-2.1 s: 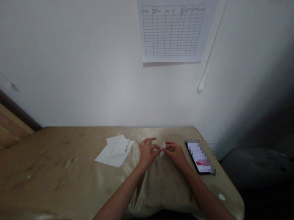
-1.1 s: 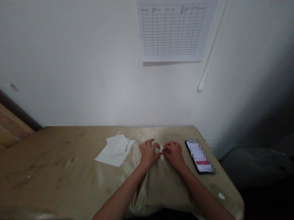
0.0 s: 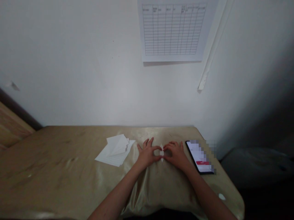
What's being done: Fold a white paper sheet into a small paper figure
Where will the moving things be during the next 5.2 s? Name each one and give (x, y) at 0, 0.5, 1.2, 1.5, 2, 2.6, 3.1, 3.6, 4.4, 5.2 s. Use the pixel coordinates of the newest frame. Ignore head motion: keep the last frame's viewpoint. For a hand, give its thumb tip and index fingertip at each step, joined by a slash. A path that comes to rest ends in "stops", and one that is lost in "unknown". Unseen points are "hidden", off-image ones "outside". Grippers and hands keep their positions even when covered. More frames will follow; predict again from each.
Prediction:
left hand: (161, 159)/(161, 151) (161, 163)/(160, 151) (161, 160)/(162, 150) (161, 161)/(162, 148) (162, 160)/(161, 144) (162, 161)/(160, 143) (161, 160)/(159, 143) (161, 159)/(162, 154) stops
right hand: (163, 156)/(163, 151) (164, 161)/(163, 152) (165, 153)/(163, 154) (165, 153)/(163, 154) (165, 152)/(163, 153) (164, 150)/(162, 148) (165, 150)/(162, 144) (167, 153)/(162, 153) stops

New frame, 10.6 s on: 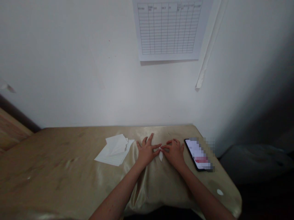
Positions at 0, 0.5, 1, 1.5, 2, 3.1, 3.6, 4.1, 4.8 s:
small folded white paper: (161, 153) (161, 152) (161, 152) (162, 153) (161, 152) (162, 147) (162, 147) (162, 151) (162, 151)

